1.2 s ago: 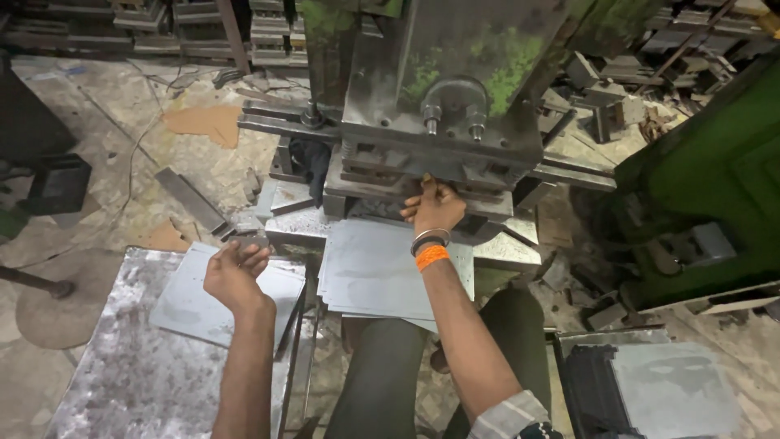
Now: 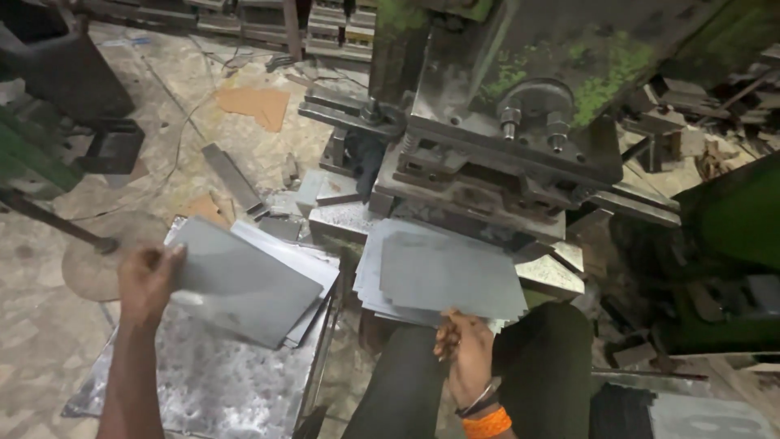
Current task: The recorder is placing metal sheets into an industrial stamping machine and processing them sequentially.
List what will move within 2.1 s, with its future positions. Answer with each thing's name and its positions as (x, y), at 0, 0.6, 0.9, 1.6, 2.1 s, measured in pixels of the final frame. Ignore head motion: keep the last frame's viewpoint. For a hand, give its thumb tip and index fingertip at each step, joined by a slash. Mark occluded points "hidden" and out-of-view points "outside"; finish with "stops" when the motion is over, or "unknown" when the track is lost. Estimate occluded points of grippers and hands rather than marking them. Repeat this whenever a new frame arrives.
gray rectangular metal sheet: (241, 282) (252, 293) (253, 289) (257, 288) (252, 281)
left hand: (178, 253)/(171, 258) (240, 243)/(184, 252) (213, 229)/(196, 218) (216, 251)/(197, 250) (211, 238)/(188, 229)
right hand: (456, 315)/(444, 316) (459, 308)/(446, 335) (411, 332)/(406, 343) (311, 361)/(302, 316) (313, 361)/(301, 318)

